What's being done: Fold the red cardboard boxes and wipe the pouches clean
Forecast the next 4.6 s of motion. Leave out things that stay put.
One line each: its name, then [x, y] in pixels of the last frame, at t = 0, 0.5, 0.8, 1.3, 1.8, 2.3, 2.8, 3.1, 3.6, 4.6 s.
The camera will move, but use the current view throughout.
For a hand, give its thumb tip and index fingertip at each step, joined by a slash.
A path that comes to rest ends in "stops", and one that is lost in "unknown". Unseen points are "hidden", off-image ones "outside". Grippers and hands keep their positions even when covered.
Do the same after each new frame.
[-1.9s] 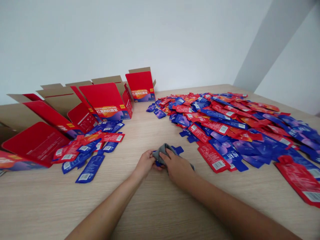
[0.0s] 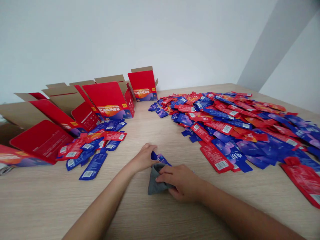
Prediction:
grey cloth: [157, 181] [169, 171] [173, 151] [170, 150] [164, 152] [179, 145] [177, 145] [179, 143] [186, 140] [164, 154]
blue pouch: [161, 160] [161, 158] [167, 161] [164, 158] [173, 150] [115, 129] hidden hidden hidden hidden
red pouch: hidden hidden hidden hidden hidden hidden hidden [184, 116] [163, 150] [175, 151]
left hand: [157, 161]/[158, 149] [156, 166]/[159, 151] [159, 168]/[156, 157] [160, 151]/[159, 158] [164, 154]/[164, 159] [112, 129]/[115, 132] [169, 126]/[171, 129] [181, 117]/[182, 119] [154, 150]/[153, 152] [162, 155]/[159, 158]
right hand: [171, 189]/[156, 182] [181, 174]/[167, 174] [184, 160]/[171, 151] [176, 158]/[170, 147] [173, 163]/[163, 151] [187, 151]/[180, 141] [185, 150]/[177, 142] [187, 149]/[178, 141] [188, 142]/[185, 132] [172, 164]/[163, 151]

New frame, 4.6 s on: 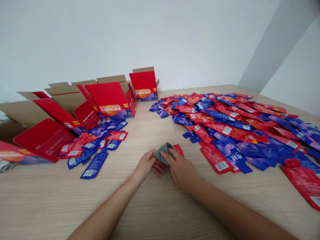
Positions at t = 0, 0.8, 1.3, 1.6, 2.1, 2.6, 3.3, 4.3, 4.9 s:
grey cloth: [164, 153] [171, 153] [165, 154] [182, 143] [179, 145] [168, 148] [179, 145] [179, 141] [171, 148]
red pouch: [175, 151] [160, 149] [174, 150] [165, 150] [168, 161] [161, 156] [149, 143] [110, 120] [110, 120]
blue pouch: hidden hidden hidden hidden hidden hidden hidden [177, 123] [164, 154]
left hand: [162, 155]/[159, 157] [157, 156]/[153, 156] [162, 162]/[160, 159] [156, 154]/[154, 156] [154, 158]/[156, 151] [158, 155]/[150, 153] [137, 145]/[136, 144] [171, 122]/[171, 122] [162, 157]/[158, 157]
right hand: [172, 164]/[163, 150] [175, 164]/[167, 156] [172, 164]/[163, 153] [189, 149]/[182, 140] [185, 149]/[178, 139] [176, 160]/[166, 146] [187, 153]/[181, 143] [187, 148]/[180, 139] [175, 161]/[168, 148]

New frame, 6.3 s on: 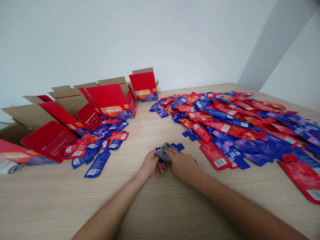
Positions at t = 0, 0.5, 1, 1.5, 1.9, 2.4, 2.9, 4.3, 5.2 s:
grey cloth: [165, 153] [178, 145] [174, 142] [174, 140] [181, 138] [166, 152] [180, 141] [176, 143] [191, 135]
blue pouch: [174, 147] [159, 147] [91, 141] stops
blue pouch: [162, 113] [162, 113] [162, 113] [163, 110] [168, 131] [175, 146] [170, 149] [137, 131] [111, 143]
left hand: [163, 155]/[164, 156] [151, 148]/[151, 151] [155, 129]/[155, 126] [172, 115]/[169, 113] [166, 142]/[168, 140] [162, 159]/[160, 142] [165, 154]/[165, 151] [135, 137]/[135, 140] [189, 131]/[190, 131]
right hand: [173, 161]/[165, 150] [187, 152]/[180, 142] [182, 151]/[175, 139] [182, 149]/[174, 138] [186, 144]/[180, 133] [170, 161]/[161, 153] [187, 148]/[181, 139] [184, 151]/[176, 141] [195, 138]/[192, 127]

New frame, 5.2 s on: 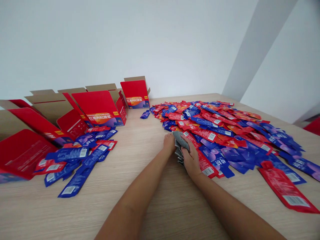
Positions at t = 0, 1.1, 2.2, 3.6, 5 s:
grey cloth: [181, 145] [182, 146] [180, 148] [154, 161] [181, 143]
left hand: [179, 140]/[180, 140] [160, 155]/[157, 156] [147, 166]/[154, 161] [152, 164]/[153, 164] [175, 129]/[176, 133]
right hand: [184, 148]/[181, 136] [184, 148]/[182, 136] [182, 148]/[178, 139] [161, 174]/[153, 160] [183, 146]/[181, 136]

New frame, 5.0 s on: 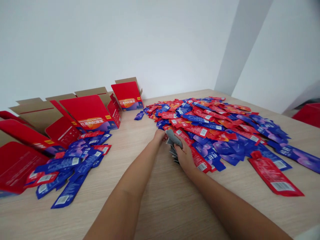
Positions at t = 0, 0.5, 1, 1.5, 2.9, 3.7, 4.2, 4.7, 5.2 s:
grey cloth: [174, 142] [169, 144] [159, 150] [168, 147] [150, 164] [164, 150] [163, 150] [164, 148] [169, 144]
red pouch: [167, 129] [152, 158] [149, 161] [152, 161] [162, 160] [151, 165] [89, 141] stops
blue pouch: hidden [162, 126] [162, 126] [162, 126] [162, 126] [162, 126] [162, 126] [162, 125] [156, 141]
left hand: [168, 128]/[170, 133] [143, 160]/[141, 169] [147, 167]/[143, 165] [144, 164]/[144, 168] [146, 169]/[142, 162] [143, 167]/[142, 161] [130, 151]/[129, 150] [159, 129]/[156, 127] [150, 153]/[153, 147]
right hand: [176, 145]/[174, 135] [172, 148]/[169, 137] [165, 160]/[159, 148] [169, 157]/[162, 150] [154, 179]/[145, 167] [169, 159]/[162, 151] [170, 157]/[163, 148] [170, 156]/[163, 148] [174, 149]/[168, 138]

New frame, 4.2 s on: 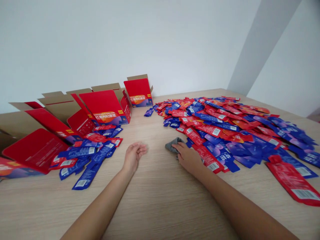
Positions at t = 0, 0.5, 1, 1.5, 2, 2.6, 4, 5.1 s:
grey cloth: [174, 145] [174, 144] [180, 140] [167, 150] [162, 154] [160, 152] [180, 142] [174, 144]
blue pouch: [171, 123] [173, 122] [167, 137] [163, 162] [171, 156] [156, 165] [101, 144] [101, 144]
blue pouch: hidden hidden [175, 124] [175, 124] [175, 124] [175, 124] [176, 121] [173, 166]
left hand: [141, 144]/[140, 143] [168, 126]/[166, 123] [159, 148]/[162, 142] [152, 168]/[159, 163] [157, 167]/[160, 162] [157, 166]/[155, 169] [178, 129]/[180, 125] [171, 169]/[170, 152]
right hand: [180, 153]/[173, 144] [180, 152]/[173, 144] [185, 145]/[179, 135] [173, 161]/[167, 151] [170, 165]/[163, 151] [168, 166]/[159, 151] [185, 145]/[179, 135] [179, 151]/[173, 139]

